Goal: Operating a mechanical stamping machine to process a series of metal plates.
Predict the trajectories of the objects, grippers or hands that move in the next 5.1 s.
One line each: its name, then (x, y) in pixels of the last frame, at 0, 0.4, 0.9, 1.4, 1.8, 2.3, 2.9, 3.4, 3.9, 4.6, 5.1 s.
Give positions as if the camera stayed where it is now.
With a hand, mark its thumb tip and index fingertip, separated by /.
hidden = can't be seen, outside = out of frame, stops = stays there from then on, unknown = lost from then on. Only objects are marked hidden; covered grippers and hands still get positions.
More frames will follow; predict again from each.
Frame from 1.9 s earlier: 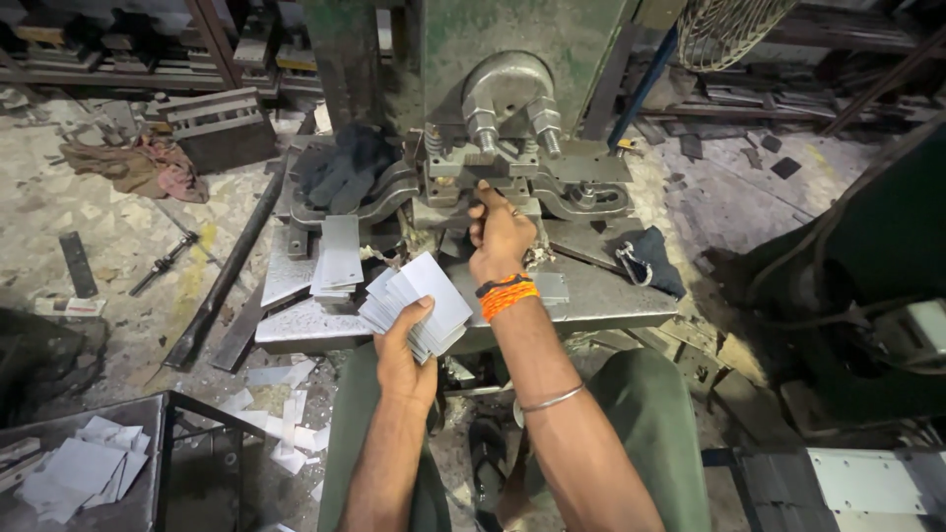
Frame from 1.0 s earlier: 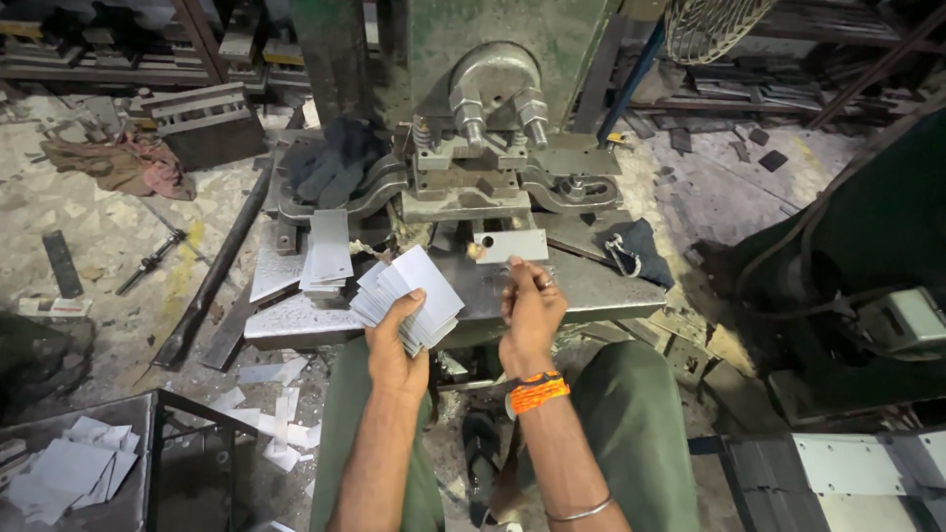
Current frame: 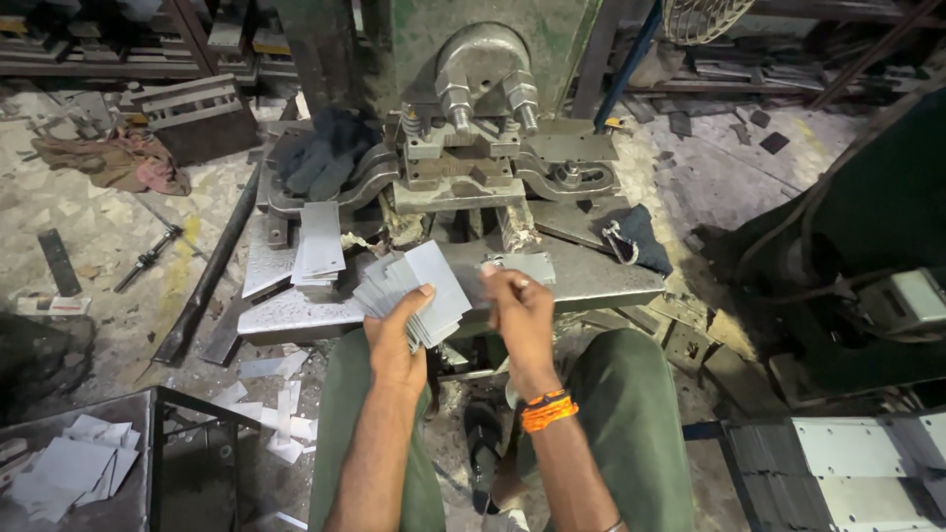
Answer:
rectangular metal plate: hidden (460, 267) (465, 170) (469, 169) (474, 170) (470, 166) (466, 167) (466, 167) (491, 211) (523, 268) (528, 269)
left hand: (424, 294)/(399, 272) (425, 293)/(406, 271) (414, 292)/(400, 270) (419, 291)/(397, 267) (424, 289)/(404, 266) (425, 290)/(401, 266) (427, 290)/(414, 267) (423, 289)/(414, 269) (397, 287)/(410, 268) (415, 295)/(405, 264) (426, 295)/(412, 267)
right hand: (488, 272)/(479, 285) (479, 274)/(475, 278) (452, 176)/(448, 182) (466, 172)/(467, 180) (467, 171)/(463, 180) (469, 166)/(463, 179) (464, 170)/(458, 180) (464, 171)/(458, 180) (465, 170)/(470, 182) (530, 282)/(526, 293) (507, 281)/(502, 287)

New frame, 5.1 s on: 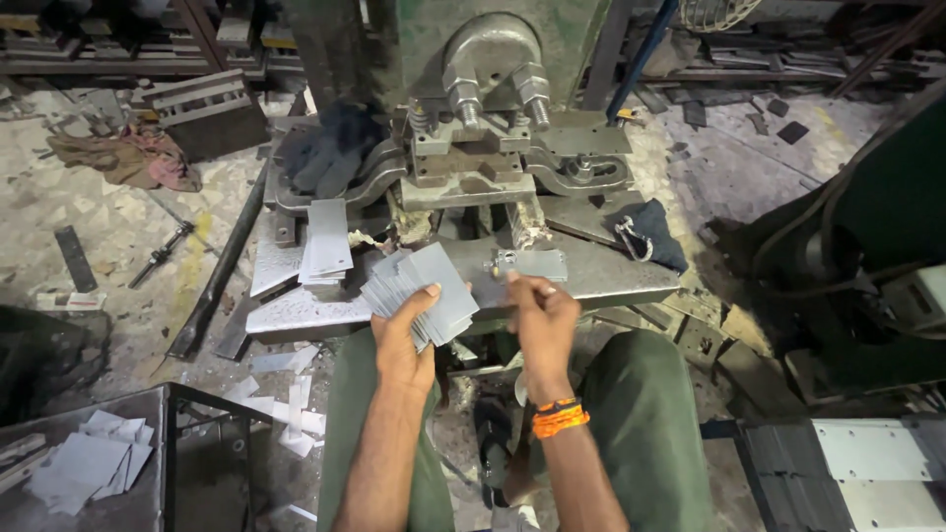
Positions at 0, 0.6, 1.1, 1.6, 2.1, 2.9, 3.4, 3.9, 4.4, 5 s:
rectangular metal plate: hidden (472, 225) (477, 163) (477, 160) (476, 161) (511, 220) (531, 254) (533, 268) (546, 264) (546, 264)
rectangular metal plate: hidden hidden hidden hidden hidden hidden hidden hidden (452, 279) (479, 174)
left hand: (433, 292)/(419, 264) (436, 290)/(426, 271) (438, 290)/(420, 266) (441, 289)/(421, 266) (433, 287)/(404, 262) (404, 291)/(414, 262) (424, 286)/(415, 263) (434, 292)/(428, 263) (449, 296)/(427, 270) (431, 288)/(405, 263)
right hand: (516, 277)/(510, 283) (495, 239)/(484, 242) (471, 167)/(468, 171) (475, 164)/(467, 177) (472, 165)/(466, 178) (474, 167)/(480, 178) (540, 267)/(538, 278) (542, 269)/(539, 293) (471, 283)/(476, 275) (491, 189)/(481, 190)

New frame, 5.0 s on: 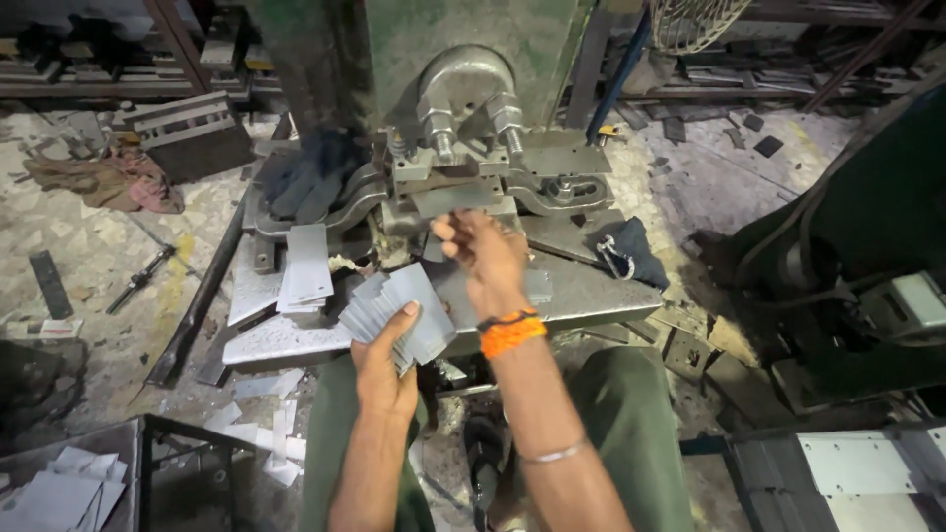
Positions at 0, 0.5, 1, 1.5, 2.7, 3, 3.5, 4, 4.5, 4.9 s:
rectangular metal plate: (455, 198) (454, 184) (456, 185) (455, 186) (516, 275) (518, 286) (519, 283) stops
rectangular metal plate: hidden hidden hidden hidden hidden hidden hidden (461, 280) (455, 189) (456, 186)
right hand: (468, 212)/(458, 214) (453, 185)/(449, 195) (452, 190)/(448, 198) (450, 190)/(447, 198) (519, 289)/(521, 306) (513, 292)/(509, 304) (520, 292)/(518, 285) (474, 288)/(470, 294) (446, 191)/(442, 201) (456, 186)/(451, 198)

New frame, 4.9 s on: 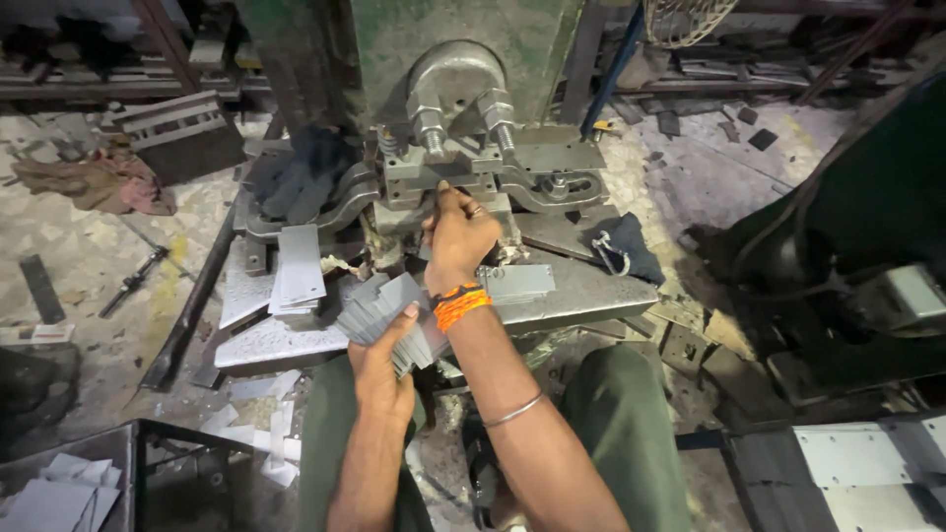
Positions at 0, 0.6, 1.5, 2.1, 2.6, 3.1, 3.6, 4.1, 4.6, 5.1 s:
rectangular metal plate: (448, 183) (449, 188) (478, 253) (510, 281) (521, 283) stops
rectangular metal plate: hidden hidden hidden hidden (429, 307) (440, 194) (448, 184) (450, 187) (456, 206) (463, 225)
left hand: (413, 315)/(388, 292) (413, 313)/(391, 288) (394, 319)/(384, 286) (413, 319)/(395, 289) (418, 316)/(396, 295) (400, 314)/(393, 293) stops
right hand: (448, 183)/(443, 195) (444, 189)/(439, 199) (486, 269)/(486, 279) (505, 289)/(503, 308) (444, 304)/(443, 308) (444, 200)/(441, 198) (447, 183)/(443, 197) (448, 192)/(441, 199) (446, 195)/(438, 200) (469, 243)/(464, 251)

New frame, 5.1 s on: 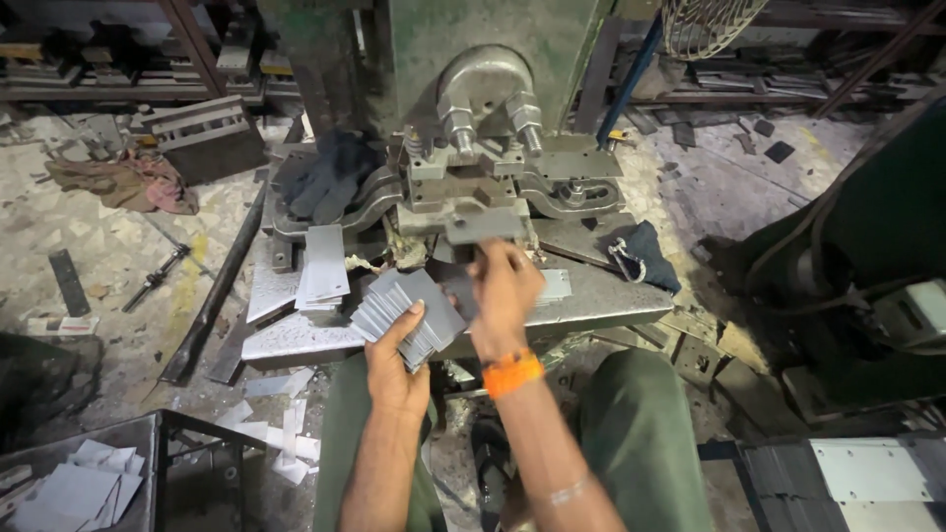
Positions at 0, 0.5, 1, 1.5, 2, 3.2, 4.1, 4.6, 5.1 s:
rectangular metal plate: (485, 226) (535, 280) (538, 279) (547, 277) stops
rectangular metal plate: hidden hidden hidden (467, 306) (477, 194) (479, 188) (481, 191) (483, 192) (493, 221)
left hand: (416, 309)/(393, 284) (435, 313)/(409, 290) (438, 314)/(413, 292) (440, 314)/(417, 291) (429, 310)/(411, 287) (427, 308)/(412, 286) (419, 312)/(408, 291) (427, 312)/(411, 292) (426, 314)/(403, 283)
right hand: (490, 244)/(485, 251) (538, 292)/(534, 303) (531, 287)/(527, 303) (480, 295)/(480, 307) (474, 201)/(471, 203) (469, 190)/(461, 201) (469, 191)/(460, 199) (475, 201)/(473, 210) (483, 237)/(479, 245)

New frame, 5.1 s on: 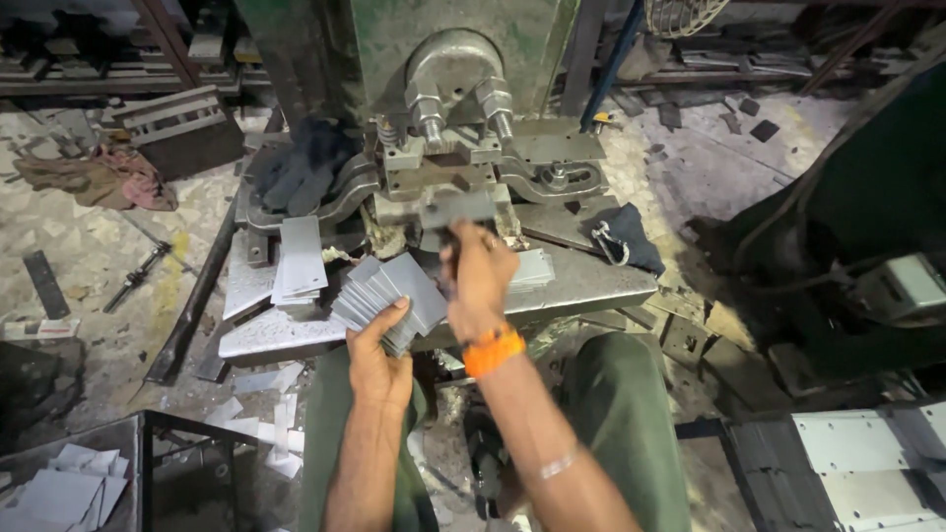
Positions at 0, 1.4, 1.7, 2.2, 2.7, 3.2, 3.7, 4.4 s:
rectangular metal plate: (455, 210) (519, 263) (519, 263) (519, 263) (519, 263) (519, 263) hidden hidden
rectangular metal plate: hidden (454, 226) (440, 172) (446, 166) (446, 175) (481, 226) (514, 273) (533, 269)
left hand: (400, 307)/(376, 276) (413, 302)/(386, 279) (413, 302)/(389, 279) (414, 303)/(388, 282) (409, 305)/(386, 277) (395, 315)/(377, 294) (403, 311)/(377, 283) (412, 304)/(394, 286)
right hand: (456, 226)/(453, 235) (473, 237)/(464, 240) (442, 180)/(434, 181) (446, 171)/(439, 188) (446, 180)/(437, 195) (445, 187)/(436, 195) (525, 287)/(517, 289) (460, 259)/(453, 269)

